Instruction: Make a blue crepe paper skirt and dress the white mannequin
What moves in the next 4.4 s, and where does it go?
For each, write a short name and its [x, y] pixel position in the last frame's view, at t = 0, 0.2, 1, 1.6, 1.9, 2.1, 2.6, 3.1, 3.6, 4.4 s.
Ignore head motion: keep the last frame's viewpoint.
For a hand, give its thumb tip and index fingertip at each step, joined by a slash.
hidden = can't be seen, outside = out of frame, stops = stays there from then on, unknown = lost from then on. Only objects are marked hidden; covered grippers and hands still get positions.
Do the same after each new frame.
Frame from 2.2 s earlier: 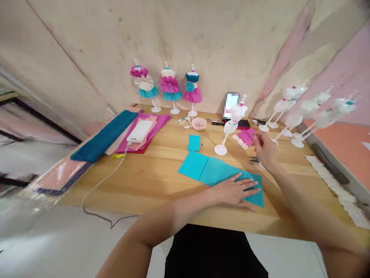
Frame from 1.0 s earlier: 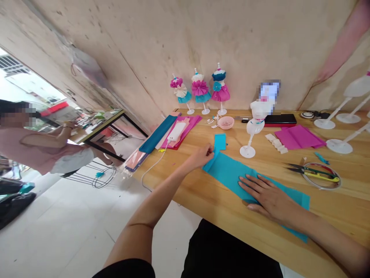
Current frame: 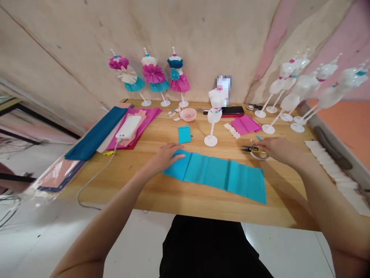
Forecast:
long blue crepe paper strip: [215, 173] [216, 173] [207, 177] [220, 180] [223, 179] [238, 175] [238, 168] stops
yellow and black thread snips: [254, 149] [254, 148] [257, 183] [275, 174] [266, 161] [219, 166] [253, 176] [250, 191] [242, 186] [242, 187]
left hand: [182, 157]/[184, 149] [187, 161]/[188, 151] [176, 171]/[179, 162] [189, 179]/[197, 172] [199, 181]/[202, 176] [205, 179]/[205, 175] [213, 167]/[218, 158] [215, 170]/[218, 158] stops

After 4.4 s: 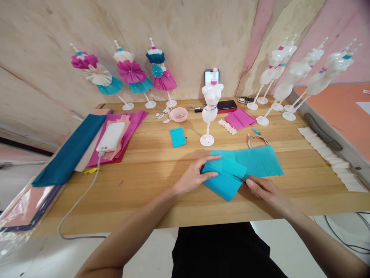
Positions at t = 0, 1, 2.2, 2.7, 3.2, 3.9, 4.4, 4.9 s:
yellow and black thread snips: [245, 181] [242, 181] [238, 180] [233, 178] [232, 177] [230, 177] stops
right hand: [248, 182]/[258, 193] [244, 182]/[256, 192] [241, 181]/[253, 190] [236, 179]/[251, 189] [235, 178]/[251, 188] [234, 178]/[242, 189] stops

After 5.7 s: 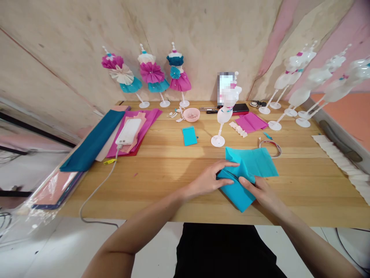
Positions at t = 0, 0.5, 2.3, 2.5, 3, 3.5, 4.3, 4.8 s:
long blue crepe paper strip: [249, 165] [248, 165] [245, 171] [232, 175] [226, 171] [225, 173] [225, 174] [219, 177]
cut piece of blue crepe paper: hidden hidden [237, 204] [192, 168] [187, 142] [166, 138] stops
small blue paper rectangle: [190, 137] [190, 137] [190, 137] [190, 137] [179, 134] [172, 132] stops
yellow and black thread snips: [236, 178] [235, 177] [303, 165] stops
left hand: [236, 184]/[240, 166] [236, 186]/[241, 167] [228, 208]/[245, 184] [196, 153]/[205, 133] [187, 138]/[191, 129] [186, 125]/[186, 123] [189, 113]/[188, 114] unknown
right hand: [241, 179]/[247, 190] [239, 179]/[246, 189] [244, 177]/[243, 165] [244, 174]/[238, 176] [240, 170]/[234, 173] [239, 170]/[234, 172] [237, 170]/[234, 172] [235, 170]/[232, 170]

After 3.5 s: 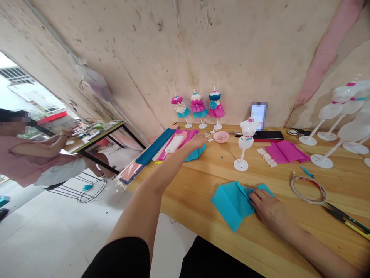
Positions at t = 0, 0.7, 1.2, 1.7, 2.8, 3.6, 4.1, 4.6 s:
long blue crepe paper strip: [241, 201] [242, 201] [232, 199] [233, 200] [241, 193] [247, 190] [248, 196] [248, 196]
thin roll of white tape: [308, 189] [308, 189] [308, 189] [308, 189] [308, 189] [308, 189] [306, 186] [272, 186]
white miniature mannequin: [246, 142] [246, 142] [246, 142] [246, 142] [246, 142] [248, 137] [246, 138] [219, 132]
left hand: [213, 146]/[213, 144] [216, 137]/[215, 137] unknown
right hand: [257, 202]/[251, 203] [255, 202]/[251, 202] [252, 201]/[249, 199] [250, 201]/[249, 199] [263, 197]/[268, 199] [266, 195]/[269, 192] [290, 180]/[302, 184] [267, 194]/[271, 193]

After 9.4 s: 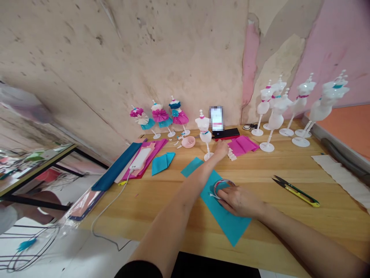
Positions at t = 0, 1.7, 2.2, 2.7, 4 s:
thin roll of white tape: [224, 189] [222, 184] [220, 183] [220, 184] [228, 173]
right hand: [221, 203]/[222, 202] [220, 198]/[218, 198] [219, 197]/[217, 196] [218, 196]/[216, 192] [227, 186]/[221, 186]

